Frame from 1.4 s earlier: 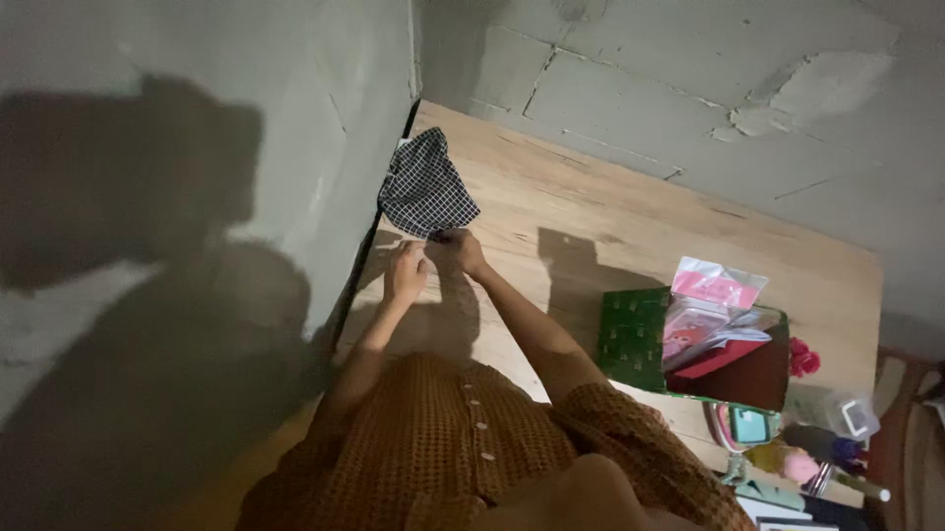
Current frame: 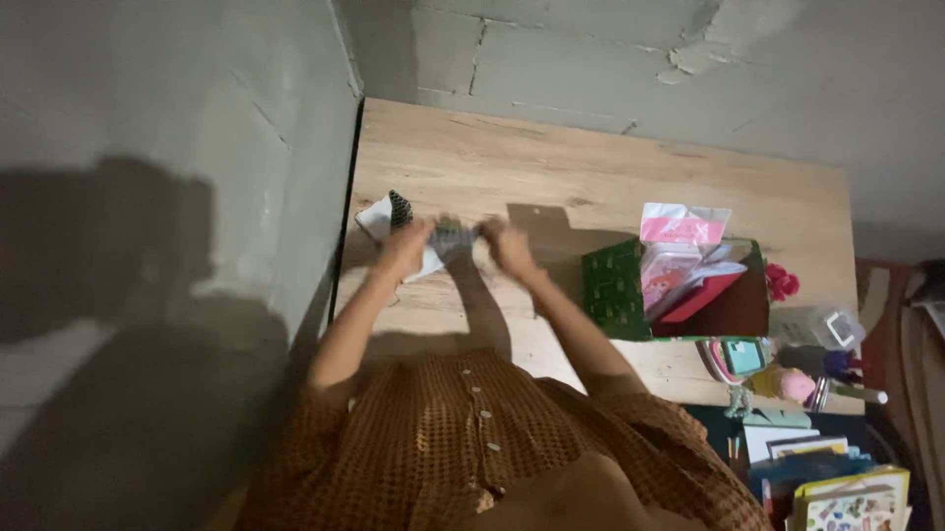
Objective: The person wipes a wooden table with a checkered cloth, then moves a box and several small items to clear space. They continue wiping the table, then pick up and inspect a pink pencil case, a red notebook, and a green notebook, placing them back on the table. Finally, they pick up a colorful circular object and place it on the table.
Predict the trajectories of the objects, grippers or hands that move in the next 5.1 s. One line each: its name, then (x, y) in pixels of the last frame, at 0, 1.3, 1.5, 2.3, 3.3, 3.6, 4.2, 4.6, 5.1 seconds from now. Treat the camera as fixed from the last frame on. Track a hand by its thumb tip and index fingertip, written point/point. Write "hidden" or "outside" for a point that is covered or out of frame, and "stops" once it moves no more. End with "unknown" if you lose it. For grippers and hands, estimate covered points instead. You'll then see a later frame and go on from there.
black-and-white checkered cloth: (421, 236) (457, 234) (458, 242) (449, 203) (444, 207) (441, 205) (397, 130) (400, 125) (513, 140)
left hand: (424, 253)/(430, 232) (446, 248)/(441, 218) (448, 252)/(442, 229) (412, 201)/(416, 194) (439, 223)/(431, 195) (435, 212)/(427, 182) (397, 138)/(380, 113) (399, 130)/(384, 100) (511, 146)/(503, 116)
right hand: (486, 234)/(481, 232) (488, 233)/(476, 217) (489, 243)/(479, 230) (501, 204)/(495, 191) (445, 219)/(453, 189) (443, 219)/(446, 188) (402, 141)/(394, 112) (406, 133)/(401, 104) (516, 144)/(526, 119)

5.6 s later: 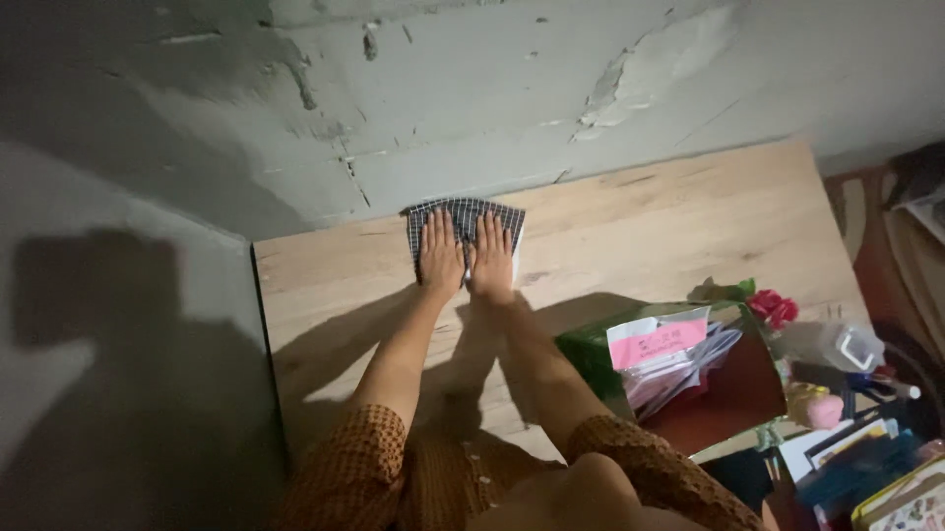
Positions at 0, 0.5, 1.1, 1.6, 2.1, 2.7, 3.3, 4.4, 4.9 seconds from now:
black-and-white checkered cloth: (465, 239) (474, 311) (454, 380) (434, 411) (376, 356) (334, 248) (415, 298) (382, 482) (490, 463)
left hand: (462, 242)/(448, 212) (472, 322)/(460, 290) (454, 395)/(439, 362) (434, 422)/(406, 391) (373, 367)/(345, 339) (343, 257)/(308, 232) (413, 307)/(394, 273) (382, 497)/(352, 472) (489, 475)/(475, 440)
right hand: (467, 244)/(476, 214) (473, 321)/(485, 291) (459, 391)/(463, 361) (432, 416)/(440, 377) (381, 361)/(380, 322) (336, 252)/(332, 219) (411, 301)/(421, 268) (387, 495)/(380, 452) (491, 484)/(489, 445)

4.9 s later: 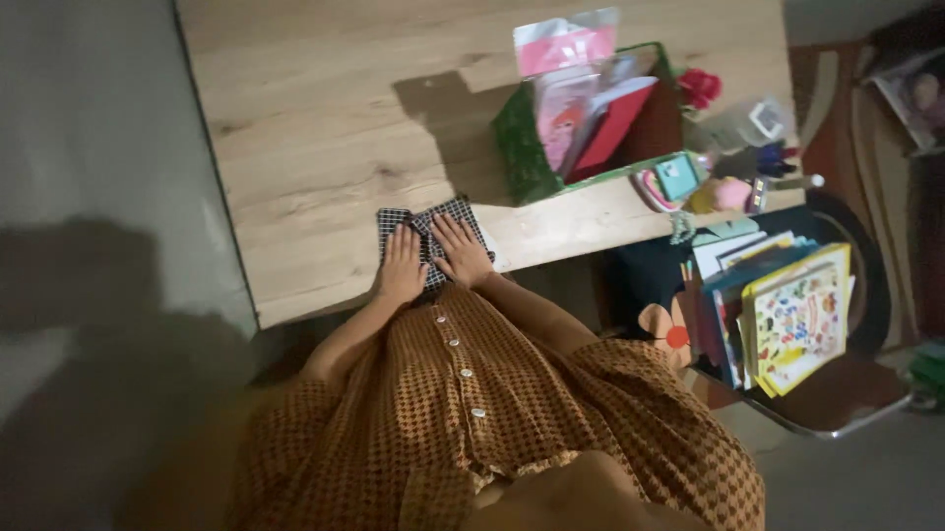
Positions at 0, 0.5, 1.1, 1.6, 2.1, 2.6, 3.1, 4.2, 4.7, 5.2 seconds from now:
black-and-white checkered cloth: (430, 246) (523, 243) (587, 230) (580, 215) (554, 191) (551, 186) (587, 157) (433, 123) (468, 134) (507, 166)
green box of stationery: (594, 125) (594, 125) (594, 125) (594, 125) (594, 125) (594, 125) (594, 125) (347, 113) (321, 124) (319, 123)
left hand: (431, 264)/(418, 231) (517, 265)/(514, 235) (581, 242)/(580, 214) (574, 230)/(570, 198) (543, 210)/(540, 166) (536, 209)/(537, 170) (512, 182)/(490, 149) (357, 191)/(322, 179) (346, 208)/(294, 218) (477, 202)/(473, 185)
right hand: (428, 258)/(427, 222) (520, 255)/(526, 224) (588, 230)/(595, 204) (579, 212)/(581, 187) (542, 197)/(561, 156) (534, 178)/(553, 150) (623, 143)/(620, 122) (437, 133)/(428, 118) (473, 122)/(454, 106) (507, 189)/(502, 160)

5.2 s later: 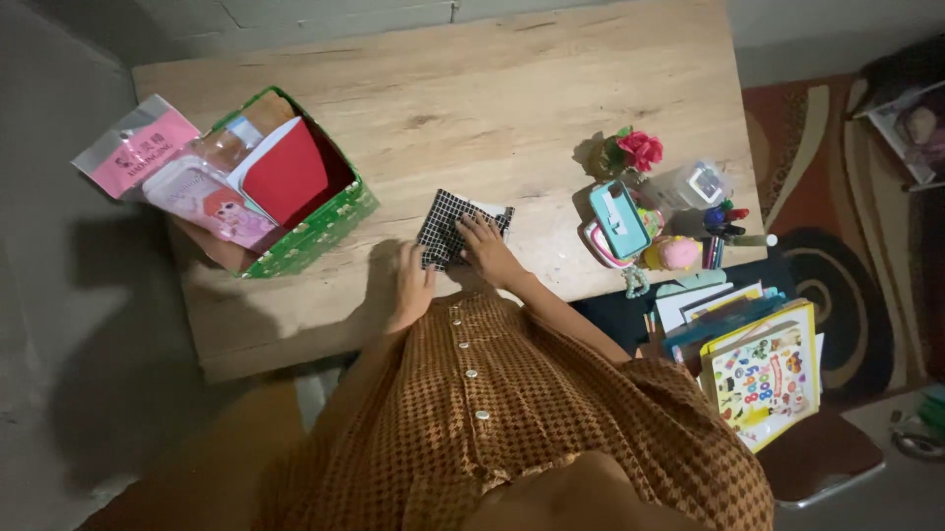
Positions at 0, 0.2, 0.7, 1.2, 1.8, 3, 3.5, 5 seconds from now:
black-and-white checkered cloth: (458, 230) (467, 230) (479, 238) (470, 235) (465, 230) (413, 65) (466, 52) (718, 42)
left hand: (432, 262)/(427, 246) (456, 243)/(446, 224) (461, 234)/(448, 225) (436, 221)/(426, 203) (462, 246)/(447, 215) (415, 78)/(387, 52) (468, 63)/(446, 32) (719, 46)/(724, 14)
right hand: (457, 253)/(453, 224) (462, 245)/(456, 215) (497, 229)/(498, 225) (517, 220)/(510, 205) (459, 237)/(456, 204) (409, 61)/(398, 33) (466, 46)/(454, 23) (725, 30)/(749, 9)

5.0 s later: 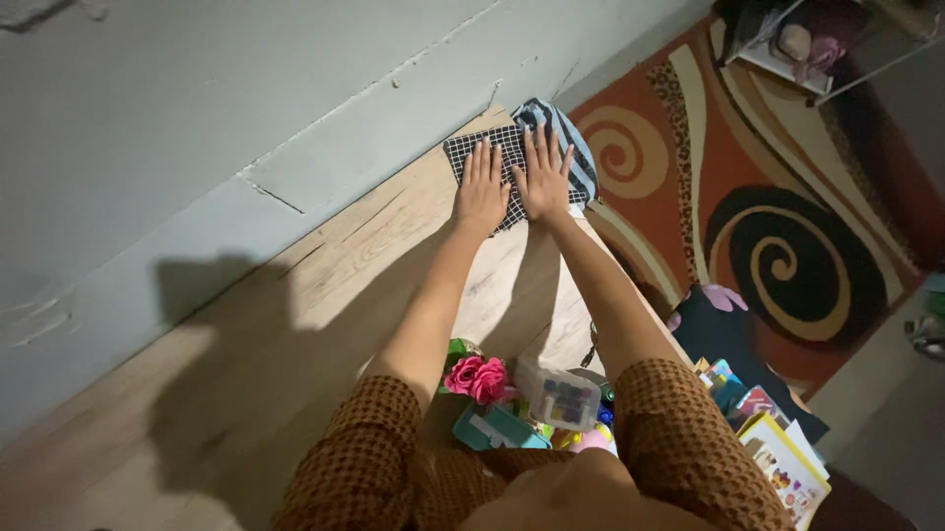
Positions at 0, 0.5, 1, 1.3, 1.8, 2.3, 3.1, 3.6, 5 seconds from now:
black-and-white checkered cloth: (509, 176) (459, 208) (362, 277) (349, 326) (366, 417) (393, 473) (464, 502) (450, 488) (438, 475)
teal phone case and pink pouch stack: (498, 431) (498, 431) (498, 431) (498, 431) (498, 431) (498, 431) (498, 431) (498, 431) (487, 456)
left hand: (512, 181)/(499, 145) (449, 225)/(436, 190) (354, 309)/(325, 278) (342, 360)/(314, 330) (360, 458)/(341, 424) (389, 516)/(373, 478) outside/(454, 500) (450, 523)/(437, 485) (482, 480)/(464, 460)
right hand: (509, 163)/(523, 128) (447, 206)/(462, 167) (349, 288)/(351, 241) (332, 340)/(336, 293) (348, 434)/(350, 391) (376, 496)/(377, 455) (453, 521)/(453, 487) (441, 499)/(439, 467) (504, 465)/(533, 448)

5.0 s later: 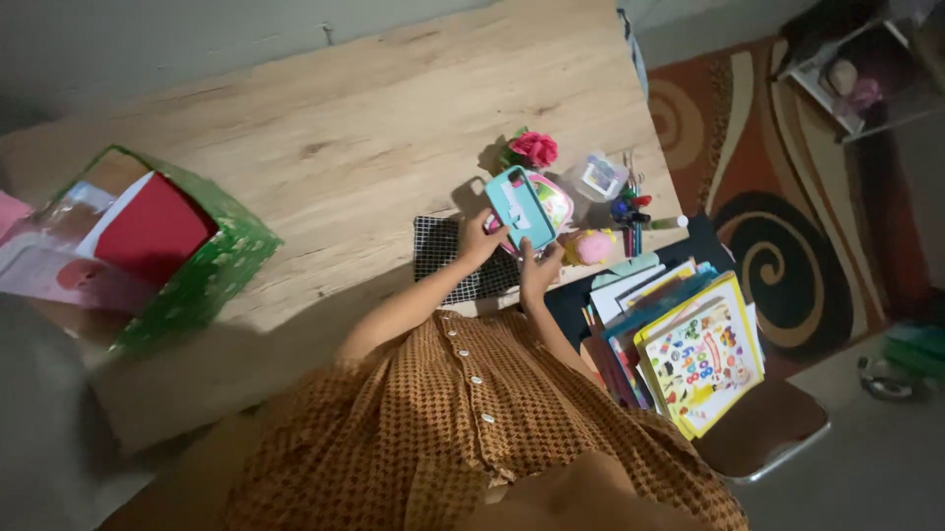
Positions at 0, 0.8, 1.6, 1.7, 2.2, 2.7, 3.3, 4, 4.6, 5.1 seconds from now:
teal phone case and pink pouch stack: (524, 208) (346, 150) stops
small potted pink rose: (532, 150) (532, 150) (532, 150) (532, 150) (494, 138) (404, 120) (424, 128) stops
clear plastic container with lid: (594, 180) (594, 180) (594, 180) (594, 180) (594, 180) (594, 180) (594, 180) (540, 140) (481, 122) (481, 113)
left hand: (513, 230)/(501, 215) (346, 165)/(324, 154) (426, 181)/(413, 161) (461, 191)/(457, 158) (473, 166)/(466, 137) (405, 151)/(390, 131) (527, 202)/(527, 162) (530, 193)/(528, 147) (498, 186)/(497, 143) (557, 258)/(563, 223)
right hand: (528, 237)/(553, 240) (358, 162)/(382, 151) (478, 179)/(492, 169) (500, 188)/(527, 177) (461, 151)/(485, 138) (390, 144)/(406, 114) (542, 212)/(586, 217) (528, 167)/(555, 146) (474, 156)/(504, 115) (542, 243)/(553, 228)

